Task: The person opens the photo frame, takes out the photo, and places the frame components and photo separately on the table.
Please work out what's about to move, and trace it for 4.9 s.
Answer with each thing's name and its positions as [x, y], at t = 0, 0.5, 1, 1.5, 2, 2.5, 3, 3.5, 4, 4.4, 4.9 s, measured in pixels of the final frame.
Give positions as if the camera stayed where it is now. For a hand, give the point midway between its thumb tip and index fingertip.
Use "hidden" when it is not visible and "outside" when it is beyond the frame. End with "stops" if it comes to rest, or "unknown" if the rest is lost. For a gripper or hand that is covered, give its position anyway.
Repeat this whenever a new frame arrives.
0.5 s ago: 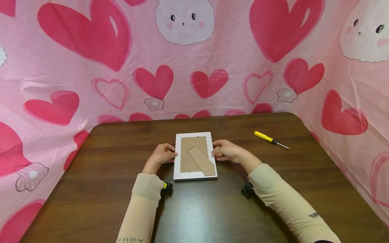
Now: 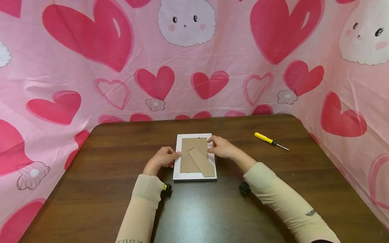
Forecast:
brown backing board with stand: [194, 155] [195, 155] [195, 155] [195, 154] [195, 154] [196, 150] [201, 140] [218, 136] [242, 140] [251, 147] [256, 154]
right hand: [206, 148] [194, 159] [194, 156] [194, 155] [195, 153] [196, 148] [203, 139] [221, 135] [245, 139] [252, 146] [257, 154]

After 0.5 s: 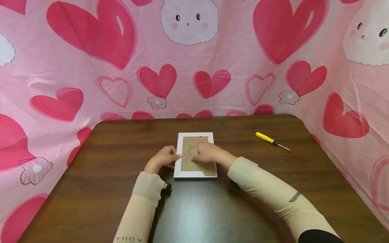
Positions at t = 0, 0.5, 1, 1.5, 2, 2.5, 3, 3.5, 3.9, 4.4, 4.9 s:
brown backing board with stand: [196, 153] [195, 154] [196, 153] [196, 152] [197, 148] [202, 139] [219, 135] [243, 139] [252, 147] [257, 154] [262, 158]
right hand: [195, 157] [195, 155] [195, 153] [195, 152] [197, 146] [204, 137] [222, 133] [246, 138] [253, 145] [258, 154] [263, 158]

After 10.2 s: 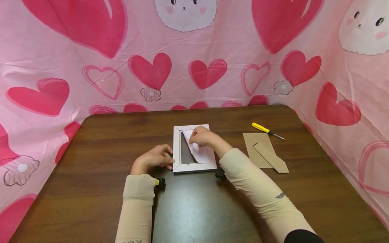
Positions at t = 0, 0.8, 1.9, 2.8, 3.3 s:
flower photo on white paper: [196, 146] [198, 144] [217, 126] [228, 146] [232, 147]
right hand: [190, 143] [196, 138] [227, 122] [239, 140] [243, 141]

